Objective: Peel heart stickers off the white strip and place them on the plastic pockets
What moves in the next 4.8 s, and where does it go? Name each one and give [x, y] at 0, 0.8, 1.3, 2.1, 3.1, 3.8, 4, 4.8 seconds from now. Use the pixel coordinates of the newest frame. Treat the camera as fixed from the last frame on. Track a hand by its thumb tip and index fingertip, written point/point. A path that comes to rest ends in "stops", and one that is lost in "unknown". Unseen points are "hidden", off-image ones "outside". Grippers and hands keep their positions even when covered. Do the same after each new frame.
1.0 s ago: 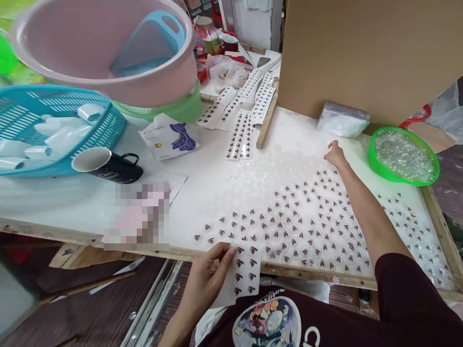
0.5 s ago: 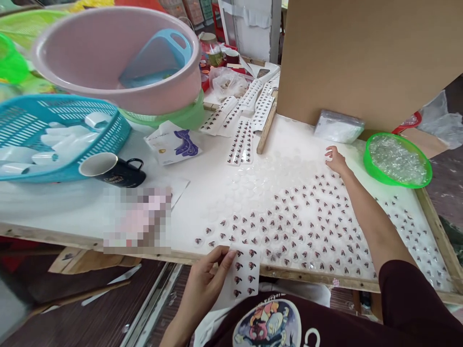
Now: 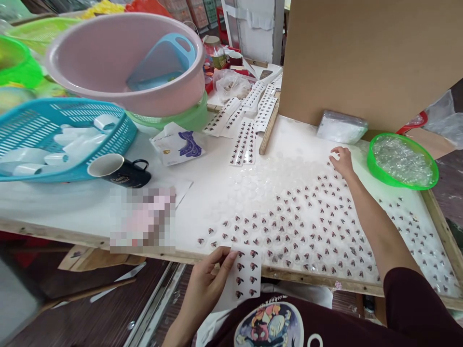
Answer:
white heart sticker strip: [246, 276] [251, 272] [252, 267] [244, 285] [237, 271] [240, 262] stops
left hand: [235, 254]/[234, 264] [240, 252]/[238, 262] [238, 246]/[235, 261] [243, 254]/[240, 267] [236, 249]/[236, 255] [238, 244]/[236, 252] [236, 246]/[235, 253] [234, 246]/[234, 252]
right hand: [331, 159]/[330, 153] [327, 172]/[328, 168] [276, 220]/[274, 218] [261, 244]/[262, 241] [326, 164]/[334, 156] [323, 166]/[325, 156] [324, 158]/[324, 154] [315, 165]/[315, 165]

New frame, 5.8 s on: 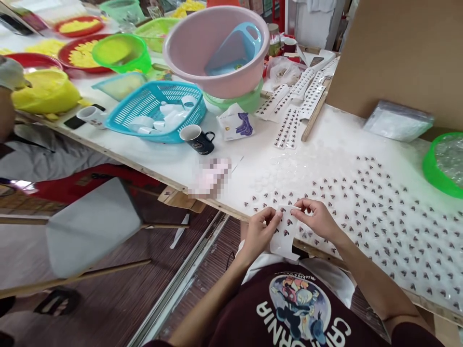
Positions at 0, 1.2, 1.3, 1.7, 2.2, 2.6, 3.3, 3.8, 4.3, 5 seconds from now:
white heart sticker strip: [284, 232] [282, 240] [284, 240] [277, 238] [275, 237] [275, 237] [274, 238] [275, 238] [279, 240] [282, 242]
right hand: [291, 212]/[293, 216] [289, 211]/[294, 197] [292, 209]/[300, 195] [365, 158]/[376, 150] [358, 160]/[365, 152] [358, 161]/[363, 151] [352, 165]/[351, 166] [349, 162]/[349, 166] [287, 217]/[292, 219] [288, 216]/[291, 225]

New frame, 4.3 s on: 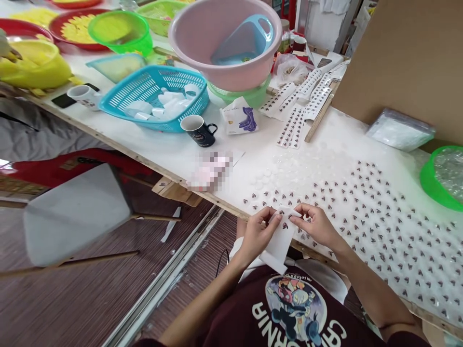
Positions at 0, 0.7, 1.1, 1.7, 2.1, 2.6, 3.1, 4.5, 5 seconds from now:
white heart sticker strip: [280, 241] [283, 242] [284, 238] [289, 245] [291, 236] [285, 235] [283, 235] [302, 226] [274, 250]
left hand: [282, 215]/[279, 220] [281, 213]/[275, 225] [280, 213]/[275, 225] [287, 221]/[279, 231] [284, 219]/[278, 229] [278, 218]/[272, 229] [278, 218]/[272, 228] [218, 177]/[202, 163] [197, 174]/[228, 166]
right hand: [289, 217]/[293, 220] [290, 217]/[292, 226] [295, 215]/[295, 218] [319, 196]/[327, 185] [350, 176]/[362, 169] [349, 174]/[359, 168] [354, 167]/[353, 167] [299, 230]/[298, 216] [285, 236]/[283, 237]

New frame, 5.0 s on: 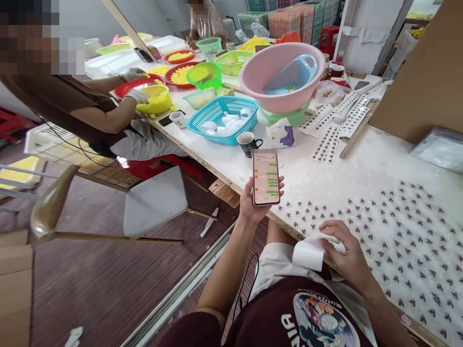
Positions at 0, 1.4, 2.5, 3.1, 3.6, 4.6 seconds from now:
white heart sticker strip: [311, 252] [296, 265] [297, 252] [303, 250] [309, 247] [297, 245]
pink smartphone: [265, 177] [254, 165] [253, 177] stops
left hand: [253, 175]/[274, 172] [255, 174]/[253, 169] [311, 224]/[311, 226] [313, 222]/[304, 231] [320, 222]/[310, 233] [303, 220]/[303, 228]
right hand: [322, 241]/[320, 241] [304, 250]/[300, 251] [315, 226]/[313, 227] [322, 226]/[319, 224] [324, 219]/[329, 203] [381, 189]/[391, 181]

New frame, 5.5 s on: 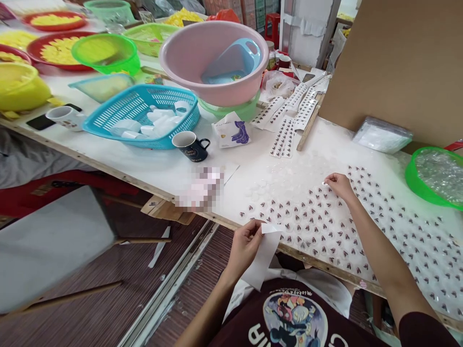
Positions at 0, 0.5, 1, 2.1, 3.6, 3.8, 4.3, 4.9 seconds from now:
white heart sticker strip: [263, 254] [258, 248] [204, 151] [106, 130] stops
white heart sticker strip: [284, 138] [284, 138] [284, 138] [284, 138] [298, 256] [287, 258] [276, 266] [285, 252]
left hand: [264, 226]/[266, 233] [257, 221]/[251, 227] [177, 137]/[171, 138] [266, 158]/[268, 146] [284, 239]/[294, 235] [277, 240]/[283, 238] [278, 235]/[274, 243] [284, 234]/[279, 244]
right hand: [327, 180]/[325, 182] [326, 182]/[326, 179] [315, 229]/[312, 227] unknown

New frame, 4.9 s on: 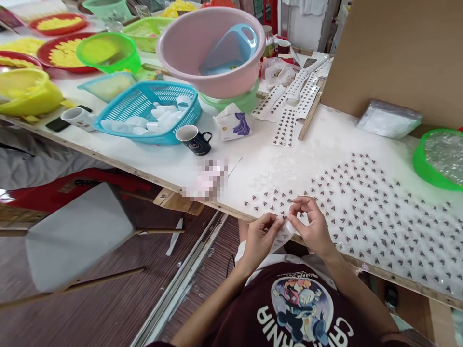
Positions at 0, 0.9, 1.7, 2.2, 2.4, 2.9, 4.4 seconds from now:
white heart sticker strip: [283, 233] [278, 229] [274, 230] [261, 232] [256, 235] [267, 236] [285, 236]
left hand: [285, 220]/[280, 229] [278, 220]/[277, 228] [276, 220]/[275, 228] [268, 211]/[269, 209] [268, 212]/[270, 209] [279, 214]/[280, 214] [287, 212]/[286, 217]
right hand: [292, 214]/[297, 201] [307, 182]/[307, 172] [299, 187]/[300, 187] [296, 189]/[295, 191] [306, 186]/[304, 186] [299, 210]/[294, 201] [300, 214]/[297, 215]

